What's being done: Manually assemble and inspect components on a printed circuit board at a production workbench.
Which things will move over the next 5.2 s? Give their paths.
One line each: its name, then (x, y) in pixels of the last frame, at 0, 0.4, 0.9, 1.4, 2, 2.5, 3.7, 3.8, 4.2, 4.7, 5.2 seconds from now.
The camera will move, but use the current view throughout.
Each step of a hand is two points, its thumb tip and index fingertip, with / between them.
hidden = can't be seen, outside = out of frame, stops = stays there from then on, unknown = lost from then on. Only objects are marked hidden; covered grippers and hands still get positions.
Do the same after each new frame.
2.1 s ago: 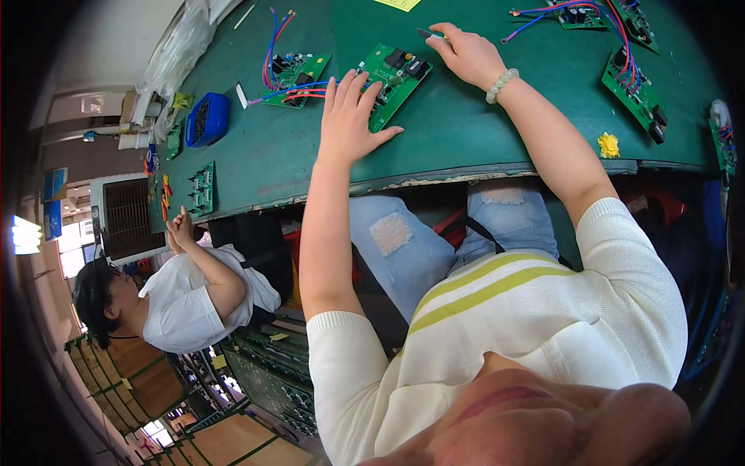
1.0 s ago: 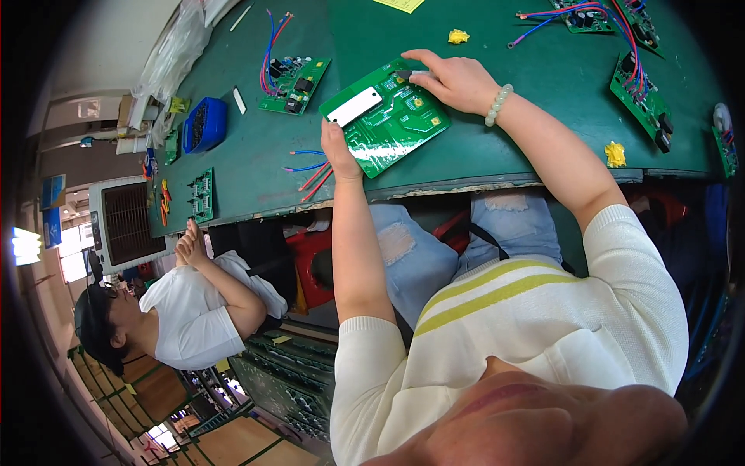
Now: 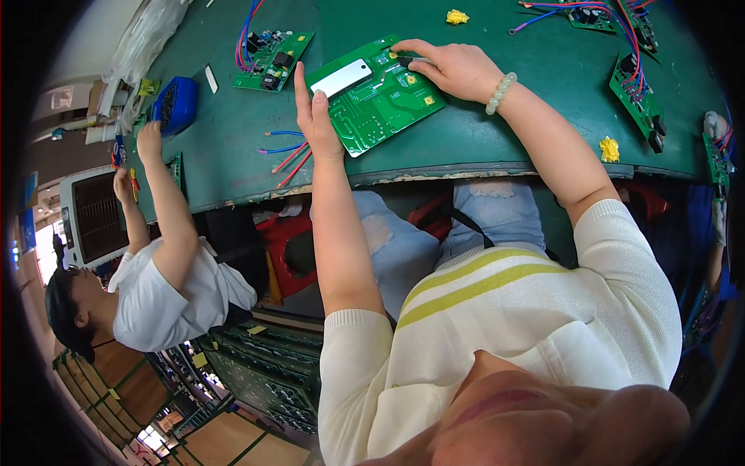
green circuit board with red and blue wires: (375, 96) (374, 96) (363, 89) (363, 88) (361, 86) (347, 84) (348, 84) (351, 85) (348, 83) (327, 84) (408, 59)
blade with white-wrapped handle: (413, 62) (423, 41) (411, 71) (411, 71) (408, 67) (412, 66) (408, 60) (418, 30) (472, 22) outside (464, 2)
left hand: (320, 91)/(302, 66) (319, 93)/(305, 70) (311, 95)/(296, 77) (309, 96)/(295, 79) (310, 94)/(292, 77) (300, 100)/(283, 90) (301, 100)/(285, 91) (303, 99)/(286, 90) (305, 100)/(281, 96) (320, 101)/(270, 109) (416, 93)/(367, 57)
right hand: (415, 67)/(405, 53) (423, 42)/(406, 31) (417, 73)/(403, 64) (416, 75)/(401, 66) (410, 67)/(400, 57) (415, 70)/(404, 62) (410, 62)/(401, 55) (423, 36)/(415, 25) (464, 23)/(462, 10) (463, 9)/outside (459, 9)/outside

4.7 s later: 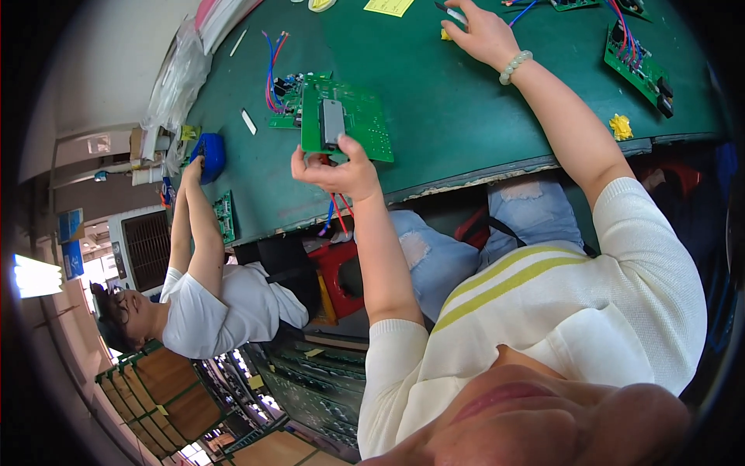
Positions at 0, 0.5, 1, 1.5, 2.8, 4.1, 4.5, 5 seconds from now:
green circuit board with red and blue wires: (345, 119) (405, 85) (395, 83) (403, 80) (477, 11) (672, 64) stops
green circuit board with red and blue wires: (289, 99) (289, 99) (289, 99) (289, 99) (289, 99) (289, 99) (296, 100) (353, 112)
blade with white-wrapped handle: (453, 14) (450, 17) (405, 90) (414, 66) outside (366, 46) (315, 96) (392, 125)
left hand: (342, 134)/(301, 146) (427, 113)/(376, 89) (418, 123)/(368, 102) (393, 127)/(368, 109) (385, 128)/(348, 119) (396, 109)/(389, 109) (396, 111)/(388, 112) (341, 137)/(334, 135)
right hand: (449, 25)/(454, 10) (447, 26)/(450, 14) (413, 107)/(400, 83) (424, 83)/(412, 64) (497, 3)/outside (367, 61)/(355, 57) (333, 97)/(307, 95) (407, 126)/(393, 116)

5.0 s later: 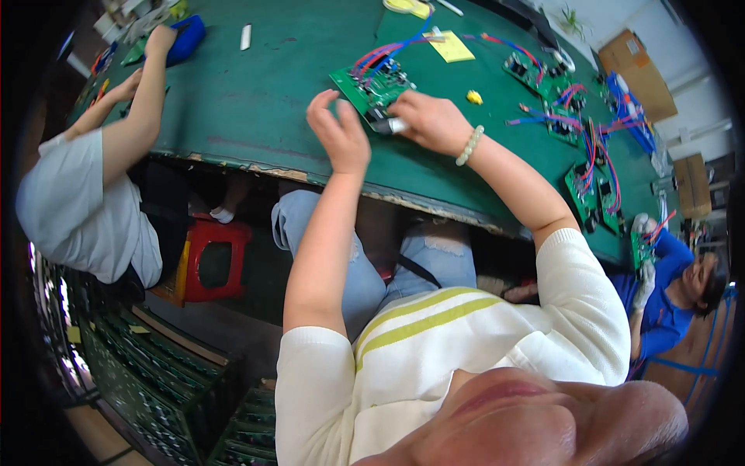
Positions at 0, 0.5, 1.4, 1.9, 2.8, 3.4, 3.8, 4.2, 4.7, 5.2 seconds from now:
green circuit board with red and blue wires: (375, 91) (389, 93) (389, 93) (389, 93) (389, 93) (389, 93) (389, 93) (387, 85) stops
blade with white-wrapped handle: (393, 125) (416, 195) (399, 197) (392, 202) (395, 196) (394, 197) (399, 203) (443, 101) (436, 110) hidden
left hand: (348, 102)/(342, 96) (409, 152)/(414, 142) (414, 164)/(418, 155) (415, 149)/(408, 161) (411, 165)/(408, 144) (404, 158)/(406, 144) (402, 155)/(402, 140) (399, 115)/(393, 93) (404, 116)/(396, 98) (407, 114)/(397, 97)
right hand: (404, 134)/(402, 119) (404, 195)/(411, 191) (389, 200)/(389, 196) (385, 202)/(384, 197) (391, 202)/(390, 194) (391, 201)/(391, 196) (395, 201)/(405, 193) (446, 104)/(449, 97) (434, 113)/(440, 100) (430, 114)/(428, 100)

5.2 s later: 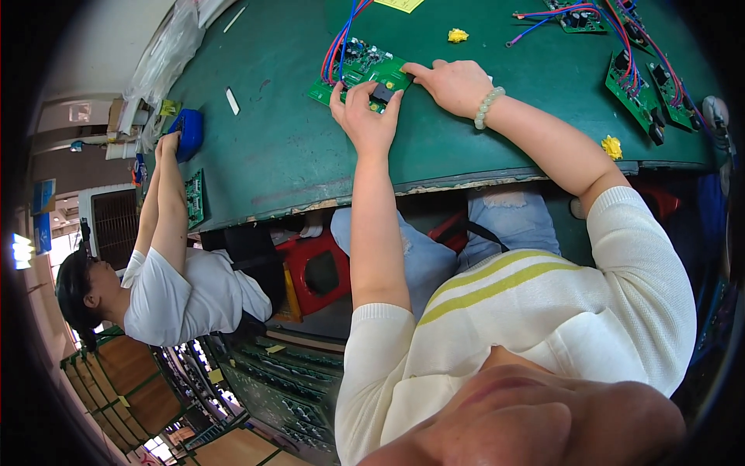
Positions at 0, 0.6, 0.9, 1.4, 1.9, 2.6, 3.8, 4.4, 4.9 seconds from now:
blade with white-wrapped handle: hidden hidden hidden hidden hidden (429, 59) (476, 78) (476, 63) (472, 69)
left hand: (398, 95)/(377, 86) (399, 100)/(380, 91) (395, 102)/(381, 90) (395, 102)/(380, 93) (396, 101)/(383, 92) (403, 101)/(378, 83) (414, 102)/(392, 106) stops
right hand: (419, 83)/(411, 69) (418, 72)/(405, 61) (414, 97)/(401, 87) (416, 97)/(405, 83) (412, 85)/(399, 75) (435, 60)/(436, 39) (424, 86)/(425, 80) (424, 79)/(426, 78) (420, 85)/(424, 82)

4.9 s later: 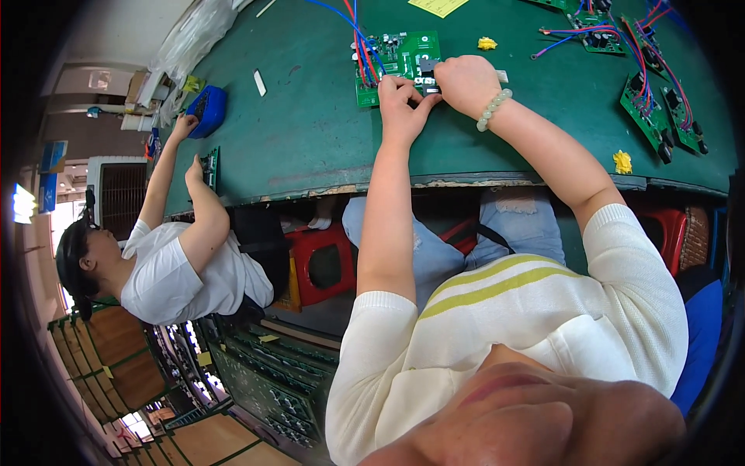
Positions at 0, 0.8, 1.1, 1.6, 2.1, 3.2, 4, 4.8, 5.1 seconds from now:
green circuit board with red and blue wires: (398, 69) (400, 69) (397, 66) (394, 67) (399, 68) (403, 69) (384, 71) (414, 92) (421, 95)
blade with white-wrapped handle: (498, 76) (508, 84) (508, 79) (534, 73) (556, 69) (490, 28) (452, 40) (450, 60) hidden
left hand: (438, 100)/(420, 104) (448, 96)/(429, 102) (449, 98)/(426, 105) (436, 99)/(415, 104) (437, 102)/(412, 112) (391, 95)/(393, 81) (349, 86)/(362, 81) (378, 97)/(386, 85) (385, 105)/(390, 87)
right hand: (448, 85)/(452, 82) (440, 76)/(462, 74) (437, 75)/(463, 72) (438, 56)/(472, 69) (489, 50)/(513, 52) (486, 32)/(498, 35) (461, 47)/(457, 43) (452, 64)/(448, 47) (454, 65)/(449, 55)

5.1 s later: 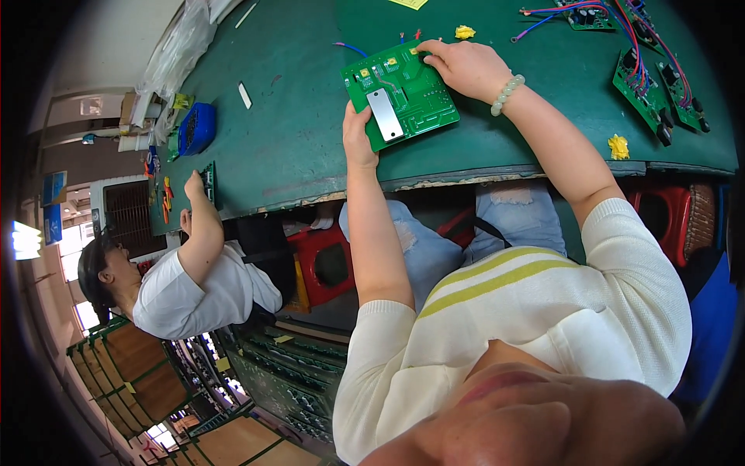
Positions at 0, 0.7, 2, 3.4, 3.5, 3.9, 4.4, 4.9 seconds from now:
green circuit board with red and blue wires: (402, 94) (403, 94) (404, 99) (404, 100) (402, 99) (400, 96) (375, 92) (344, 91)
blade with white-wrapped handle: hidden hidden hidden (459, 62) (456, 64) (449, 54) (440, 43) (432, 33)
left hand: (366, 109)/(370, 90) (368, 109)/(372, 89) (371, 111)/(376, 90) (372, 109)/(378, 88) (371, 109)/(377, 88) (370, 111)/(375, 91) (344, 115)/(347, 99) (315, 125)/(321, 109)
right hand: (432, 60)/(426, 50) (428, 48)/(420, 41) (413, 69)/(406, 57) (389, 80)/(378, 71) (386, 81)/(377, 73) (409, 35)/(398, 25) (468, 32)/(465, 31) (436, 43)/(434, 31)

